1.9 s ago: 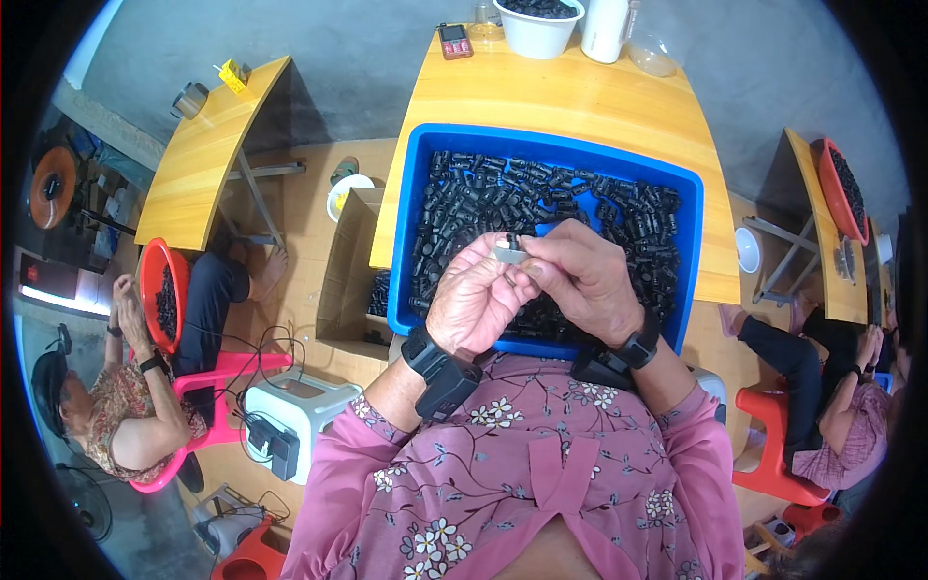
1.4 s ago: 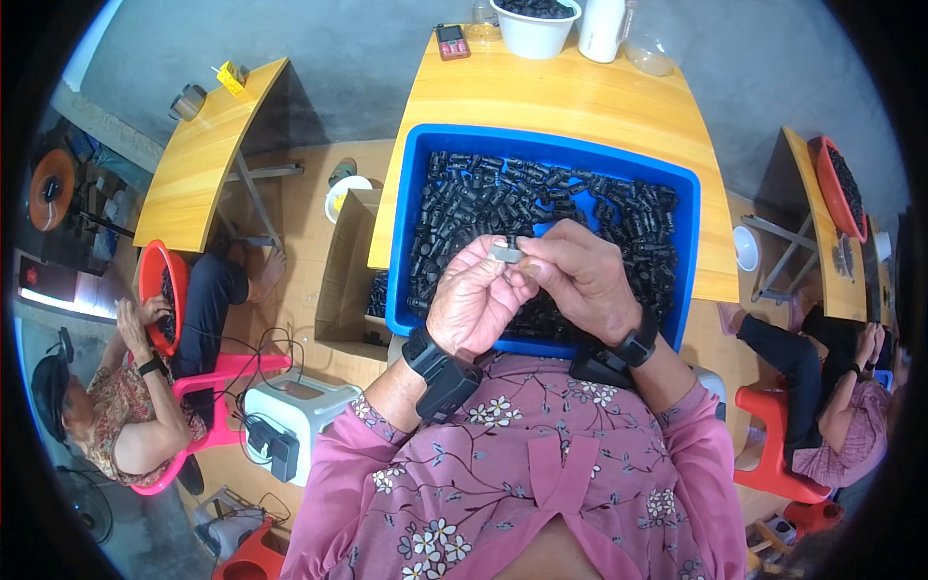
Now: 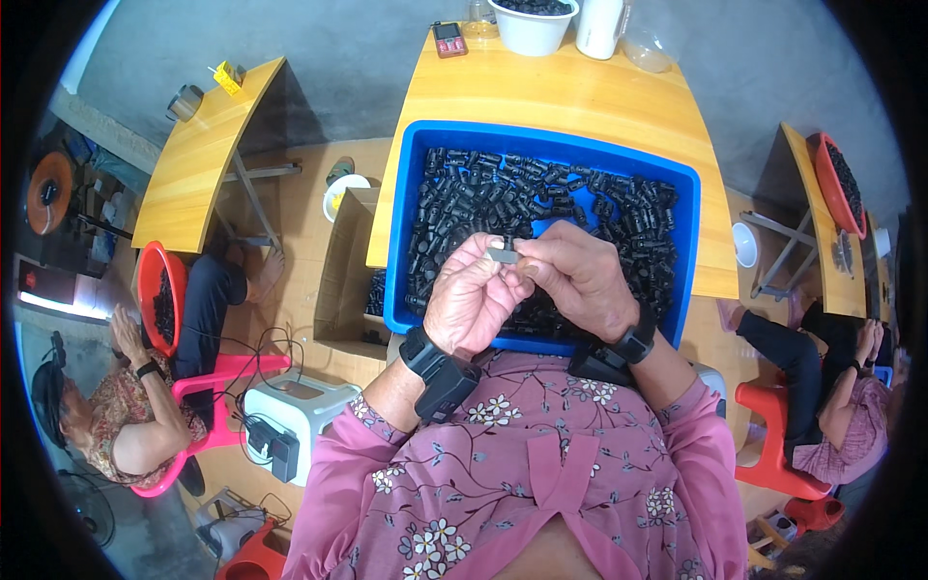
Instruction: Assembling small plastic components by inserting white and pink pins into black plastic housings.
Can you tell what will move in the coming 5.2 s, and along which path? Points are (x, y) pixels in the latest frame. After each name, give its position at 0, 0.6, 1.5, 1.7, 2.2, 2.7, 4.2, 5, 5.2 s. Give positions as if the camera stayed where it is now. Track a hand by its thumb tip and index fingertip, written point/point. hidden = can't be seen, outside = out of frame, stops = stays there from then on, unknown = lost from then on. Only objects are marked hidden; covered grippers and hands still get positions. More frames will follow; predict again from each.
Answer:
small knife with pink handle: (508, 257) (509, 257) (514, 250) (529, 244) (536, 250) (551, 225) (545, 239) (552, 233) (551, 233)
small black plastic housing: (508, 244) (509, 245) (508, 257) (507, 251) (521, 263) (310, 228) hidden hidden hidden
small black plastic housing: hidden hidden hidden hidden hidden hidden (529, 250) (532, 260) (534, 269)
left hand: (494, 256)/(498, 247) (494, 255)/(498, 247) (493, 252)/(502, 253) (492, 249)/(501, 250) (502, 249)/(510, 252) (298, 232)/(300, 227) (512, 252)/(515, 244) (514, 258)/(520, 252) (519, 263)/(525, 257)
right hand: (530, 267)/(520, 246) (531, 266)/(519, 249) (537, 258)/(527, 244) (543, 249)/(533, 239) (534, 261)/(534, 251) (565, 235)/(563, 226) (543, 254)/(535, 228) (546, 249)/(538, 242) (544, 252)/(539, 246)

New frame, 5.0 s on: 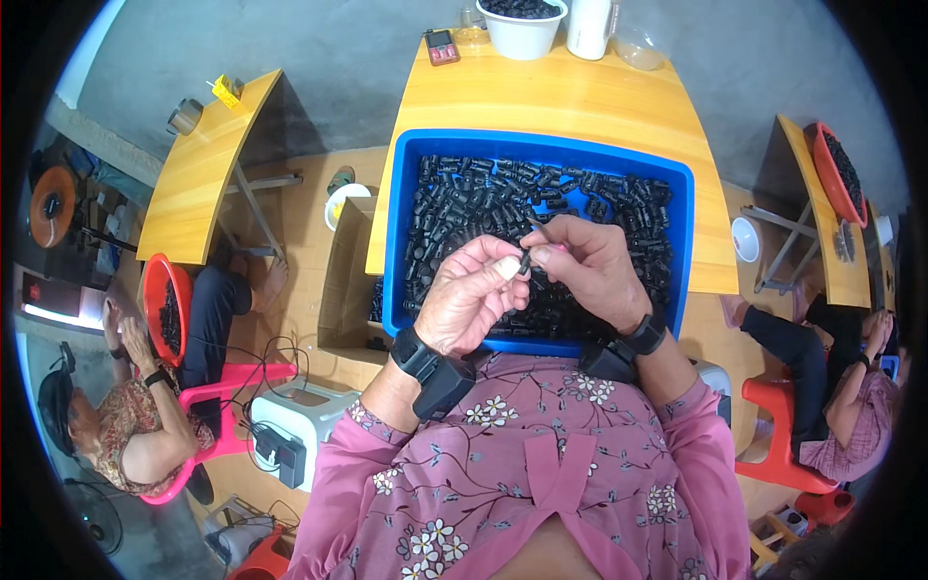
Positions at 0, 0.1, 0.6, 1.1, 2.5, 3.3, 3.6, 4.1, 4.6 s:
small knife with pink handle: (544, 235) (543, 235) (539, 244) (541, 227) (511, 256) (509, 258) (511, 259) (518, 244) (508, 253)
small black plastic housing: (525, 262) (528, 271) (519, 256) (517, 255) (508, 244) stops
left hand: (508, 261)/(513, 255) (512, 266)/(518, 260) (502, 257)/(513, 254) (500, 256)/(513, 253) (492, 256)/(498, 243) stops

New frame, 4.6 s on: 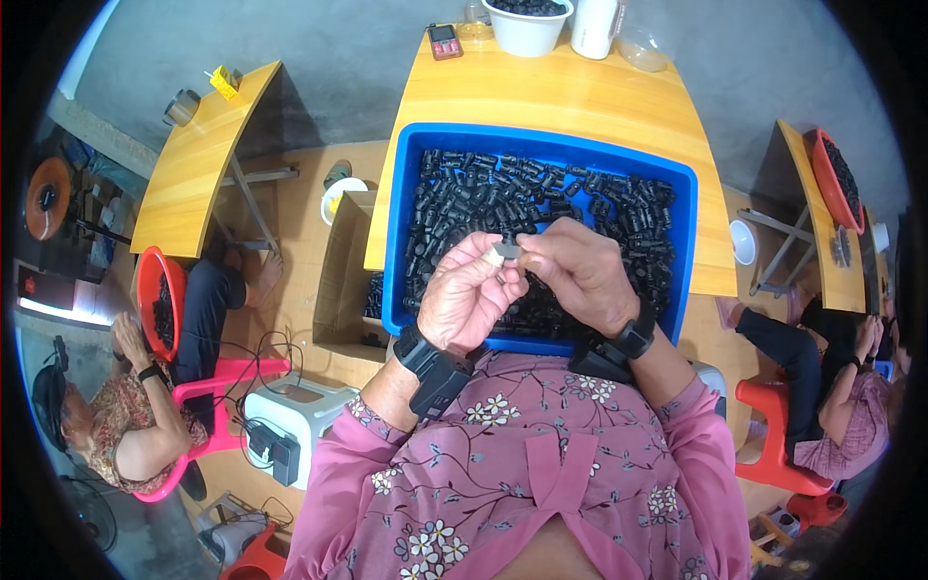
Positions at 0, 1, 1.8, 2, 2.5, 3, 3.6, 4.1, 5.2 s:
small knife with pink handle: (512, 251) (539, 236) (554, 230) (539, 249) (592, 202) (549, 229) (582, 205) (568, 218) (552, 242)
small black plastic housing: (509, 245) (513, 251) (524, 259) (526, 268) (312, 219) hidden hidden hidden hidden
small black plastic housing: hidden hidden hidden hidden hidden hidden (557, 225) (542, 245) (526, 243)
left hand: (492, 252)/(496, 240) (496, 252)/(509, 244) (508, 258)/(518, 254) (508, 260)/(519, 253) (306, 226)/(309, 219) (314, 251)/(314, 249) (481, 236)/(492, 224) (524, 251)/(528, 233) (509, 252)/(515, 233)
right hand: (531, 262)/(526, 243) (542, 251)/(540, 230) (541, 247)/(538, 241) (533, 258)/(530, 246) (591, 207)/(594, 185) (553, 242)/(552, 222) (564, 220)/(556, 208) (555, 234)/(547, 224) (541, 258)/(542, 243)

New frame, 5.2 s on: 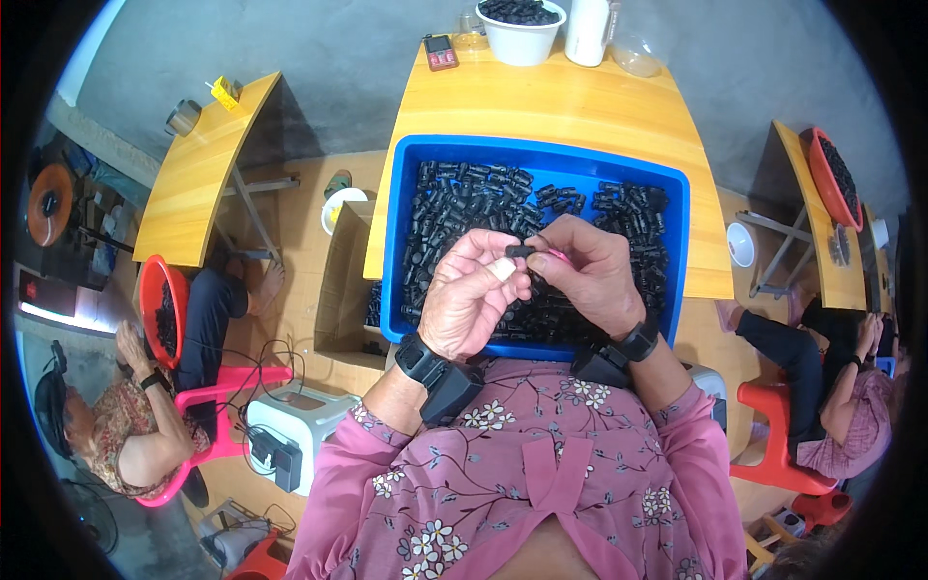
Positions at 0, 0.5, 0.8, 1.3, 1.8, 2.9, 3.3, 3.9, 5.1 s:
small knife with pink handle: (545, 249) (538, 243) (518, 255) (514, 256) (512, 257) (511, 256) (510, 259) (513, 253) (519, 248)

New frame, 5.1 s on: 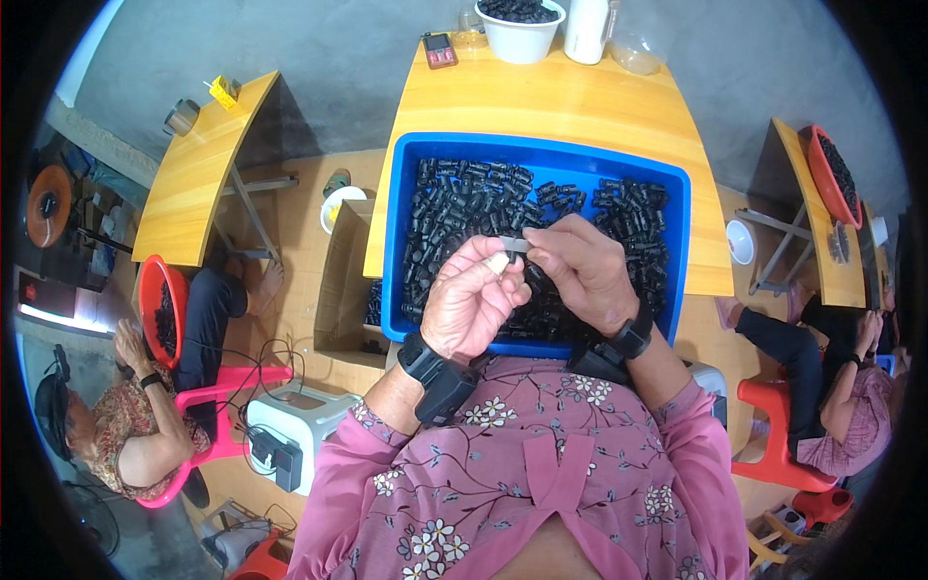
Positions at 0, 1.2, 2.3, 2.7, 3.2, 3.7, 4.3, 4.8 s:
small knife with pink handle: (519, 245) (546, 235) (546, 231) (549, 236) (552, 244) (546, 241) stops
small black plastic housing: (510, 254) (524, 257) (315, 224) hidden hidden hidden hidden hidden
left hand: (494, 257)/(500, 245) (504, 259)/(516, 252) (305, 233)/(309, 226) (316, 244)/(316, 241) (491, 250)/(499, 232) (510, 243)/(512, 236) (502, 248)/(504, 239) (495, 247)/(501, 239)
right hand: (538, 258)/(532, 242) (538, 249)/(533, 244) (547, 239)/(547, 226) (537, 244)/(543, 233) (534, 249)/(543, 241) (534, 253)/(535, 253) stops

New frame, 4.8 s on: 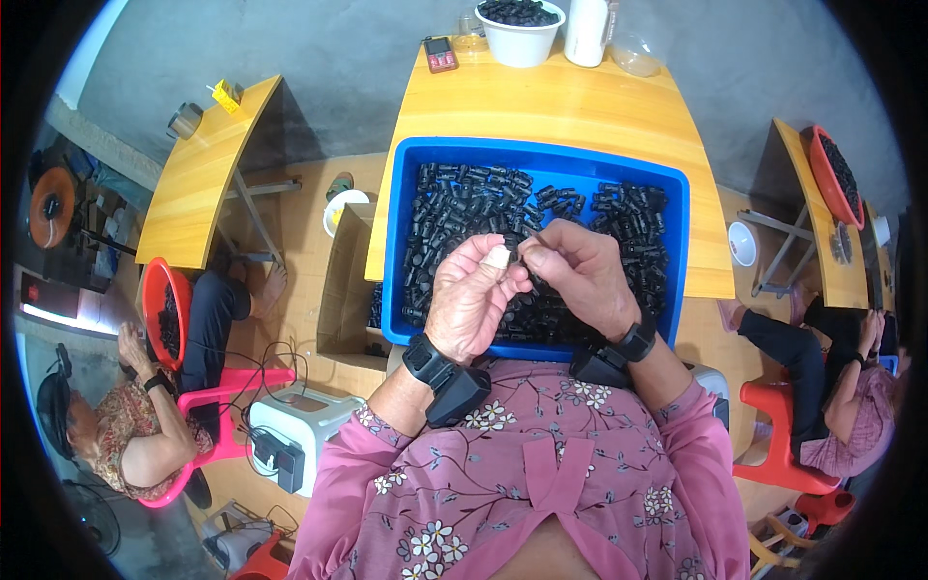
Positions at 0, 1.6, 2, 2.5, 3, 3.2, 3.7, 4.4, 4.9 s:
small knife with pink handle: (541, 241) (507, 259) (511, 259) (508, 258) (505, 259) (510, 253) (537, 250) (546, 240) (570, 222)
small black plastic housing: (515, 254) (506, 246) (507, 246) (505, 245) (503, 246) (504, 254) (508, 255) (520, 268) (481, 250)
left hand: (496, 250)/(502, 243) (491, 258)/(498, 250) (489, 255)/(499, 251) (489, 255)/(497, 249) (489, 258)/(494, 252) (487, 258)/(493, 253) (492, 259)/(500, 253) (506, 261)/(514, 265) (462, 249)/(467, 240)
right hand: (533, 258)/(531, 259) (528, 264)/(518, 244) (532, 260)/(524, 245) (528, 265)/(519, 247) (527, 265)/(518, 247) (529, 261)/(521, 244) (531, 263)/(528, 242) (531, 256)/(528, 250) (555, 235)/(548, 222)

